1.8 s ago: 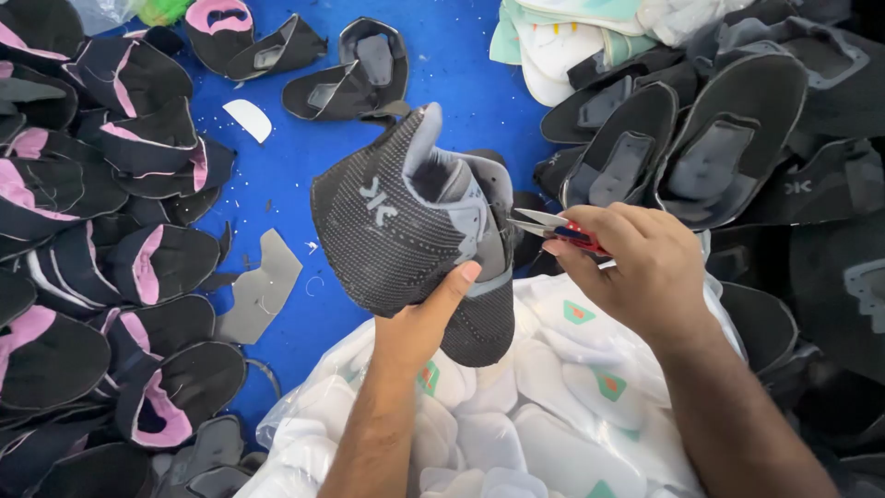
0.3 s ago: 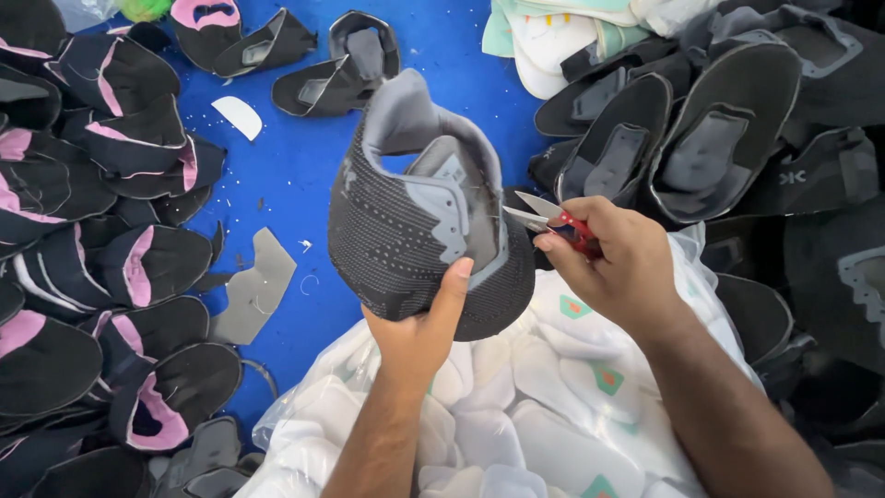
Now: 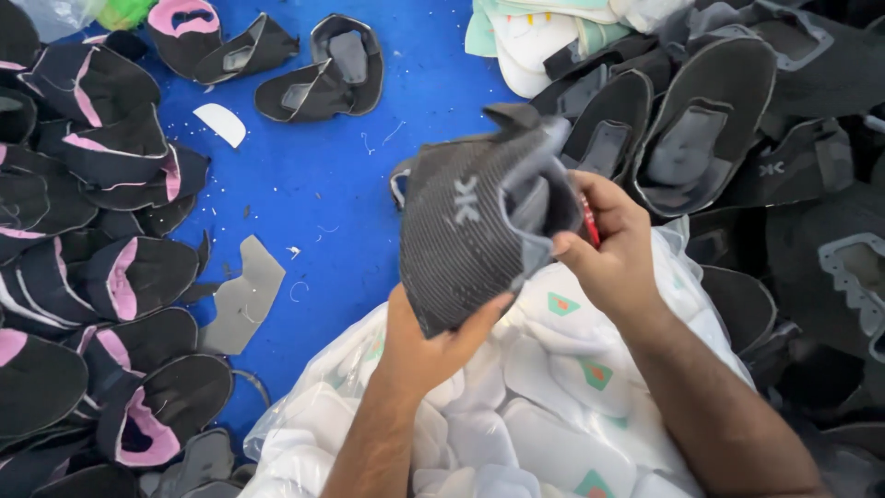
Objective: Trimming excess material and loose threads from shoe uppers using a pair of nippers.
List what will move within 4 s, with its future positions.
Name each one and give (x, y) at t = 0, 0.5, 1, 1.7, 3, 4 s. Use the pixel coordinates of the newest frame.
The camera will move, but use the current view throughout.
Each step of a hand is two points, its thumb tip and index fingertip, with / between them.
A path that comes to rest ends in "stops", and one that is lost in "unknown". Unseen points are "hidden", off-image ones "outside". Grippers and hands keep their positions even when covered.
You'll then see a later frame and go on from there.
black and grey knit shoe upper: (477, 221) (487, 211) (449, 220) (364, 198) (437, 207) (456, 236)
red-handled thread nippers: (589, 219) (596, 185) (588, 189) (551, 312) (601, 197) (545, 250)
left hand: (503, 303)/(494, 272) (451, 252)/(411, 201) (457, 265)/(446, 241) (381, 230)/(363, 209) (450, 257)/(434, 231) (443, 267)/(444, 236)
right hand: (545, 230)/(552, 186) (579, 208)/(576, 246) (571, 199)/(544, 190) (522, 333)/(532, 318) (608, 214)/(592, 213) (502, 261)/(504, 238)

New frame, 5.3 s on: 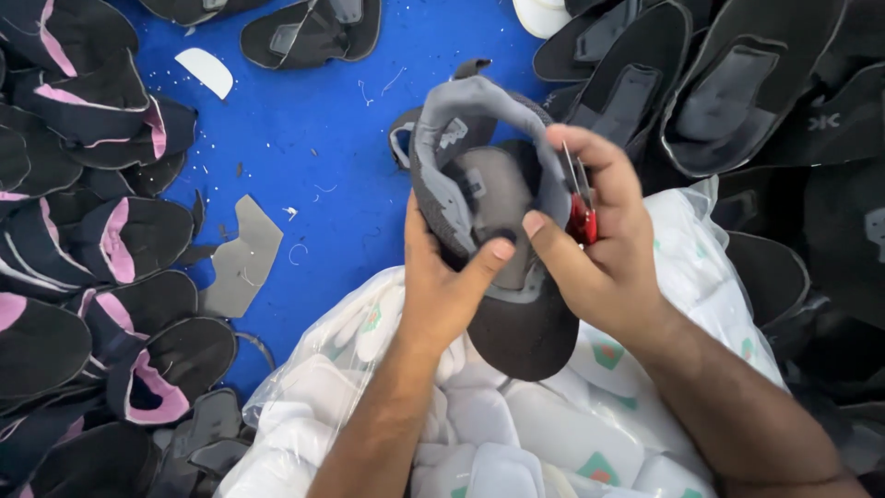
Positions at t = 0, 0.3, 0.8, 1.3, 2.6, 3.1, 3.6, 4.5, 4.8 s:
black and grey knit shoe upper: (492, 221) (451, 233) (444, 229) (427, 206) (434, 201) stops
red-handled thread nippers: (582, 205) (569, 180) (541, 165) (532, 189) (541, 213) (557, 194) (553, 200) stops
left hand: (508, 245)/(445, 170) (444, 245)/(416, 191) (406, 209)/(413, 189) (401, 207)/(401, 178) (411, 217)/(412, 185) (414, 219)/(411, 184) (428, 225)/(423, 187) stops
right hand: (535, 222)/(559, 139) (529, 228)/(523, 158) (525, 186)/(509, 155) (504, 214)/(548, 182) (523, 236)/(554, 209) (539, 217)/(577, 207) (530, 225)/(564, 188) (531, 218)/(568, 186) (529, 217)/(566, 185)

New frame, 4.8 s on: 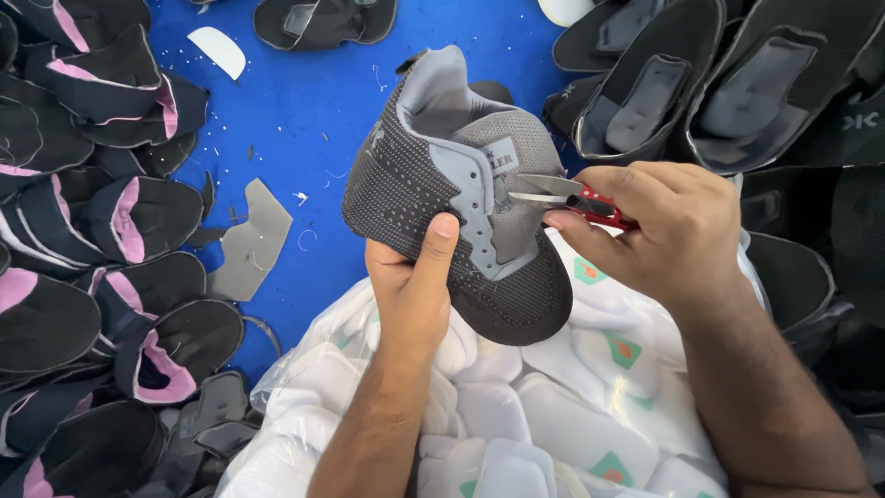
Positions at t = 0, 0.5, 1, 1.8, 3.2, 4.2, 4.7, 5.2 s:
black and grey knit shoe upper: (456, 196) (481, 224) (470, 220) (457, 214) (470, 224) (431, 177) (456, 198) (516, 211)
red-handled thread nippers: (570, 198) (575, 213) (571, 211) (582, 216) (547, 236) (564, 263) (647, 151) (650, 168)
left hand: (447, 219)/(440, 181) (444, 223)/(455, 181) (454, 231)/(458, 199) (422, 216)/(425, 176) (433, 229)/(474, 186) (388, 230)/(410, 184) (343, 215)/(399, 148) (484, 267)/(480, 202)
right hand: (549, 215)/(589, 184) (560, 240)/(590, 221) (550, 241)/(590, 219) (561, 237)/(601, 233) (544, 234)/(530, 216) (513, 304)/(515, 238) (609, 133)/(612, 144) (592, 188)/(585, 160)

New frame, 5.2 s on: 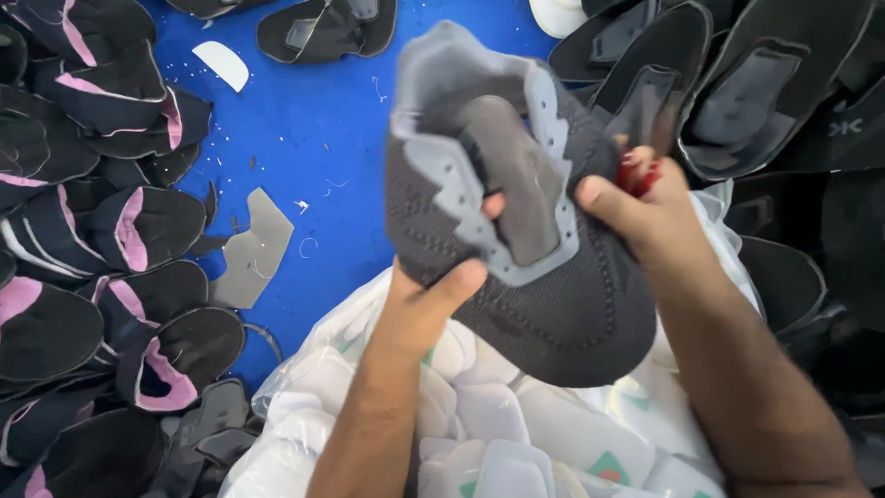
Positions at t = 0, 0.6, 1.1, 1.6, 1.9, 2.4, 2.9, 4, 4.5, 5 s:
black and grey knit shoe upper: (512, 210) (509, 194) (417, 152) (414, 160) (424, 164) (423, 168) (424, 159) (419, 160) (430, 171) (448, 176)
red-handled thread nippers: (640, 166) (635, 142) (543, 215) (537, 223) (534, 218) (601, 180) (567, 211) (571, 221) (562, 223) (551, 212)
left hand: (481, 265)/(476, 202) (484, 245)/(457, 176) (442, 224)/(415, 174) (454, 229)/(404, 182) (492, 243)/(434, 185) (488, 239)/(437, 186) (461, 253)/(454, 219) (443, 249)/(433, 195) (444, 252)/(437, 191) (457, 255)/(455, 191)
right hand: (585, 186)/(578, 160) (600, 156)/(623, 136) (521, 243)/(558, 215) (521, 248)/(558, 232) (516, 244)/(553, 229) (594, 201)/(605, 219) (547, 237)/(587, 222) (556, 243)/(594, 242) (547, 245)/(592, 240) (542, 232)/(586, 235)

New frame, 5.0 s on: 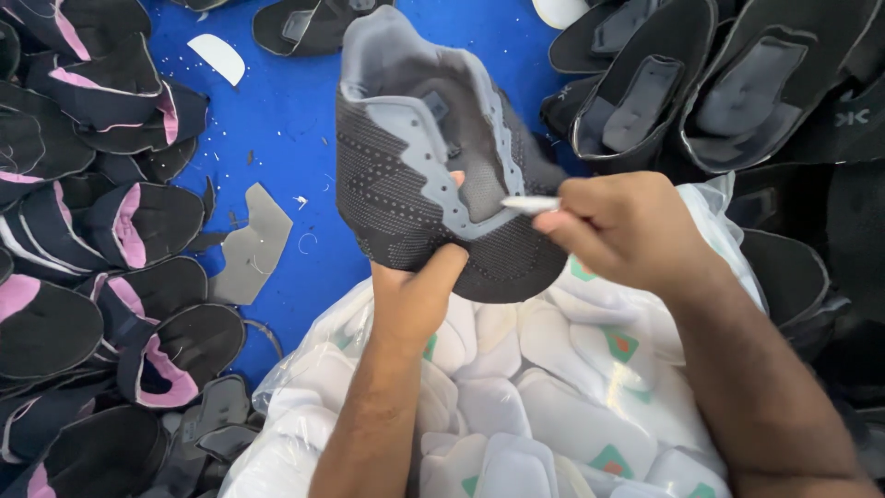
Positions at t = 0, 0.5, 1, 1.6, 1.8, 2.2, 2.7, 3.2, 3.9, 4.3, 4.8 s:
black and grey knit shoe upper: (445, 169) (430, 153) (454, 163) (527, 143) (584, 114) (449, 155) (461, 186) (449, 175) (469, 182) (484, 178) (499, 177)
red-handled thread nippers: (550, 206) (558, 215) (690, 83) (681, 147) (726, 153) (544, 308) (624, 185) (553, 223) (539, 201) (542, 224) (581, 205)
left hand: (454, 249)/(452, 185) (446, 242)/(445, 189) (456, 246)/(446, 192) (517, 239)/(492, 184) (463, 229)/(392, 157) (414, 238)/(454, 208) (409, 194)/(417, 159) (414, 205)/(424, 162) (411, 201)/(419, 164) (436, 207)/(443, 183) (460, 240)/(469, 242)
right hand: (541, 226)/(585, 229) (542, 235)/(586, 238) (682, 109)/(656, 145) (609, 163)/(592, 101) (640, 155)/(659, 99) (496, 326)/(545, 293) (552, 188)/(611, 200) (499, 257)/(526, 196) (519, 230)/(556, 193) (521, 258)/(571, 219) (577, 227)/(591, 250)

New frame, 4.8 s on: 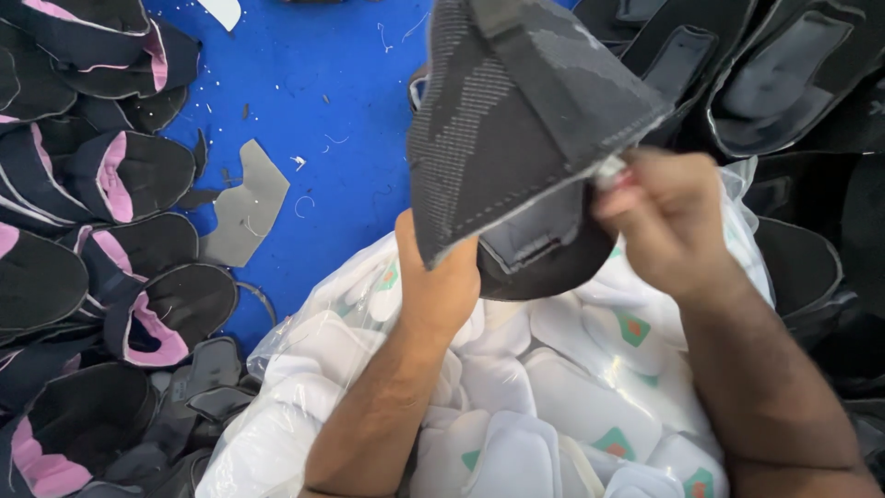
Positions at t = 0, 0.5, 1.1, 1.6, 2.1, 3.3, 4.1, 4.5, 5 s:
black and grey knit shoe upper: (526, 141) (518, 144) (533, 145) (522, 152) (527, 185) (505, 183) (425, 131) (437, 122) (425, 98)
red-handled thread nippers: (614, 174) (565, 184) (584, 212) (579, 166) (560, 175) (544, 193) (646, 82) (526, 228) (617, 137)
left hand: (478, 207)/(487, 210) (464, 186)/(469, 154) (484, 213)/(503, 196) (457, 178)/(466, 148) (467, 164)/(485, 127) (454, 148)/(468, 127) (388, 158)/(380, 117) (371, 176)/(401, 151) (416, 157)/(416, 107)
right hand: (610, 198)/(617, 224) (542, 213)/(589, 186) (541, 214)/(563, 182) (566, 195)/(595, 192) (539, 202)/(577, 179) (531, 222)/(573, 203) (635, 79)/(618, 85) (490, 240)/(463, 202) (577, 148)/(567, 151)

